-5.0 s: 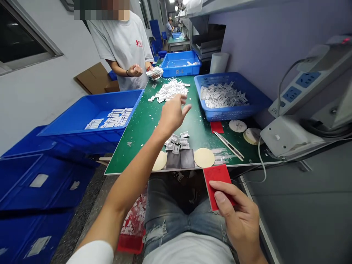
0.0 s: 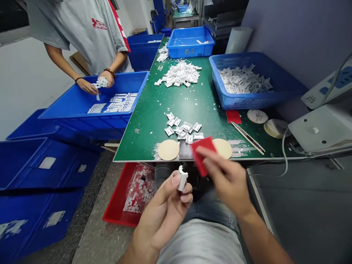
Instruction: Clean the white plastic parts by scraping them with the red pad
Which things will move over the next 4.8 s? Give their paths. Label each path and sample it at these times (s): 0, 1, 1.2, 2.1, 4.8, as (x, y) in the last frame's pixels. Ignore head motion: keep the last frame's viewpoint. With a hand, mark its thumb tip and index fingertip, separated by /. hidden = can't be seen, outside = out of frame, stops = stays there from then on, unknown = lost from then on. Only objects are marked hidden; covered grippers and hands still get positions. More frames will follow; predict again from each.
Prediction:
red scraping pad: (205, 155) (200, 179) (190, 171) (230, 171) (203, 160)
white plastic part: (182, 179) (178, 187) (178, 187) (215, 185) hidden
white plastic part: (197, 127) (197, 127) (197, 127) (197, 127) (175, 184)
left hand: (181, 180)/(179, 178) (172, 188)/(162, 193) (172, 191)/(161, 198) (211, 193)/(203, 190) (179, 181)/(180, 180)
right hand: (203, 181)/(192, 168) (200, 169)/(193, 155) (203, 161)/(195, 156) (216, 193)/(218, 178) (201, 191)/(184, 183)

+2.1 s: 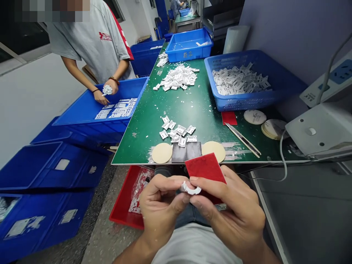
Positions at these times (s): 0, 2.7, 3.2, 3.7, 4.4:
red scraping pad: (206, 175) (178, 164) (200, 159) (164, 173) (232, 171)
white plastic part: (191, 130) (159, 186) (155, 183) (187, 126) (212, 80)
left hand: (188, 197)/(179, 193) (159, 184)/(165, 183) (159, 189)/(145, 177) unknown
right hand: (193, 197)/(188, 182) (176, 195)/(156, 187) (200, 164)/(197, 151) (174, 171)/(169, 158) (233, 171)/(226, 164)

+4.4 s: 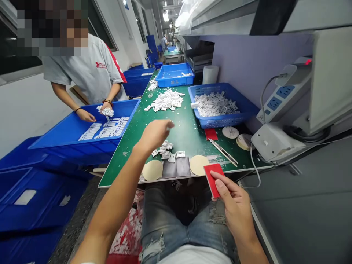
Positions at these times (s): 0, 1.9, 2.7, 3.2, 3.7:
red scraping pad: (215, 179) (141, 198) (155, 185) (166, 182) (154, 203)
white plastic part: (195, 105) (181, 105) stops
white plastic part: hidden hidden (135, 212) (140, 195) (138, 227)
left hand: (173, 129)/(177, 126) (142, 203)/(101, 200) (136, 218)/(123, 226) (141, 196)/(132, 194) (134, 242)/(100, 251)
right hand: (216, 179)/(210, 173) (156, 181)/(154, 172) (150, 187)/(147, 179) (171, 180)/(166, 173) (161, 195)/(158, 183)

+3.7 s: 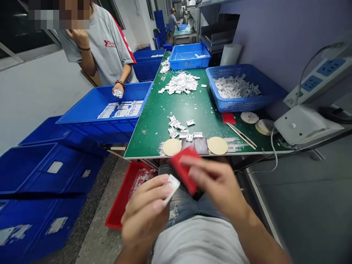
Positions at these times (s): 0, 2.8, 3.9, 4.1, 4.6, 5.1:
red scraping pad: (187, 169) (260, 154) (202, 128) (207, 122) (209, 111) (222, 110)
white plastic part: (203, 86) (201, 101) hidden hidden hidden hidden
white plastic part: (190, 122) (190, 122) (189, 144) (192, 147) (182, 147) (157, 144)
left hand: (171, 199)/(142, 202) (208, 93)/(206, 91) (190, 135)/(177, 124) (192, 140)/(192, 135) (183, 145)/(161, 138) (169, 125)/(155, 117)
right hand: (194, 162)/(188, 154) (257, 152)/(252, 155) (197, 136)/(192, 130) (199, 135)/(191, 124) (208, 108)/(197, 108) (224, 107)/(215, 106)

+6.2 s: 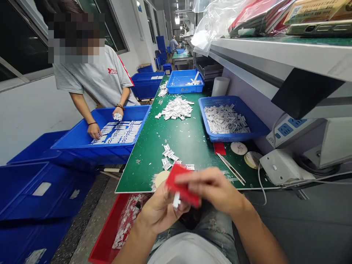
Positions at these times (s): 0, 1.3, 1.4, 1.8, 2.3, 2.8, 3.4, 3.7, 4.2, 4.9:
red scraping pad: (183, 185) (186, 199) (208, 159) (205, 155) (192, 177) (194, 179) (208, 177) (200, 201) (197, 200) (240, 180)
white plastic part: hidden hidden (177, 184) (171, 191) (178, 191) (180, 193) (180, 194) (181, 203) hidden hidden
right hand: (197, 183)/(185, 176) (194, 201)/(183, 186) (196, 178)/(190, 165) (195, 169)/(189, 159) (181, 194)/(175, 189) (183, 197)/(176, 191) (212, 187)/(203, 180) (199, 177)/(191, 166) (208, 193)/(196, 186) (244, 176)/(235, 168)

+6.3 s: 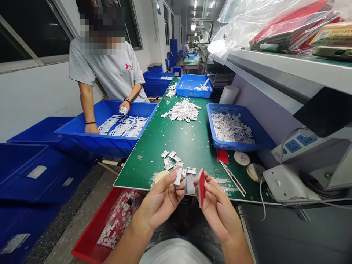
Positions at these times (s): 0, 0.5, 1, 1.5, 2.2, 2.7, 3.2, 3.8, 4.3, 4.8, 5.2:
red scraping pad: (201, 187) (207, 199) (215, 170) (222, 177) (205, 161) (201, 184) (201, 177) (202, 202) (202, 195) (209, 197) (209, 176)
white plastic part: (178, 176) (184, 185) (187, 192) (178, 178) (173, 187) (172, 194) (182, 197) (180, 200) (175, 190) (179, 199) (184, 207)
left hand: (181, 172)/(182, 168) (186, 180)/(187, 176) (190, 191)/(190, 190) (178, 180)/(167, 165) (171, 197)/(141, 188) (172, 184)/(178, 177) (181, 188)/(178, 197) (178, 193)/(178, 183) (175, 187)/(175, 176) (176, 191)/(175, 192) (182, 201)/(180, 200)
right hand: (203, 184)/(204, 173) (212, 190)/(206, 173) (211, 184)/(200, 181) (228, 174)/(222, 169) (199, 173)/(192, 157) (206, 191)/(194, 180) (202, 190)/(193, 175) (192, 213)/(191, 198) (193, 203)/(189, 192) (214, 200)/(205, 192) (204, 188)/(195, 171)

